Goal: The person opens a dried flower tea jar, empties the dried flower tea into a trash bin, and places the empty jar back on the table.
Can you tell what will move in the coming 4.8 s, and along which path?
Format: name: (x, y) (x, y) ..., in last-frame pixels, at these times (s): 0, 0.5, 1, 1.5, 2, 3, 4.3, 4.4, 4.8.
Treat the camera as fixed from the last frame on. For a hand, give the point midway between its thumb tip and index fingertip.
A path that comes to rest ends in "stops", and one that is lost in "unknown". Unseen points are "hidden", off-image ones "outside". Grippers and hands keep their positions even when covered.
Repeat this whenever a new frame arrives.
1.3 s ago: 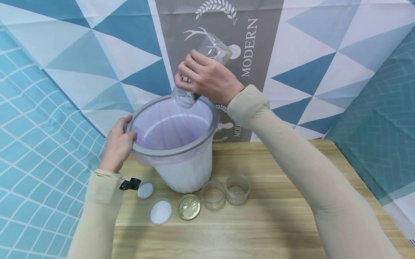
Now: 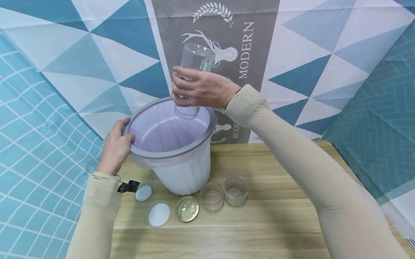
clear plastic tea jar: (193, 79) (192, 82) (191, 84) (205, 87) (198, 94) (235, 96) (257, 129) (256, 130) (253, 137)
left hand: (123, 127) (123, 127) (124, 127) (123, 126) (125, 117) (226, 130) (247, 149) (246, 150) (244, 153)
right hand: (177, 84) (177, 86) (177, 90) (187, 81) (193, 93) (227, 99) (250, 127) (250, 128) (247, 135)

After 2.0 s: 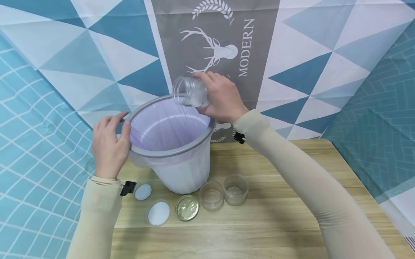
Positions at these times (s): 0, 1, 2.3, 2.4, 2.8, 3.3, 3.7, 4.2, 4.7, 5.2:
clear plastic tea jar: (198, 92) (235, 95) (257, 128) (256, 129) (253, 136) (250, 143) (249, 147) stops
left hand: (123, 116) (226, 128) (247, 148) (246, 149) (243, 152) (241, 157) (242, 161) stops
right hand: (192, 91) (227, 97) (250, 125) (250, 126) (247, 133) (244, 141) (244, 145) stops

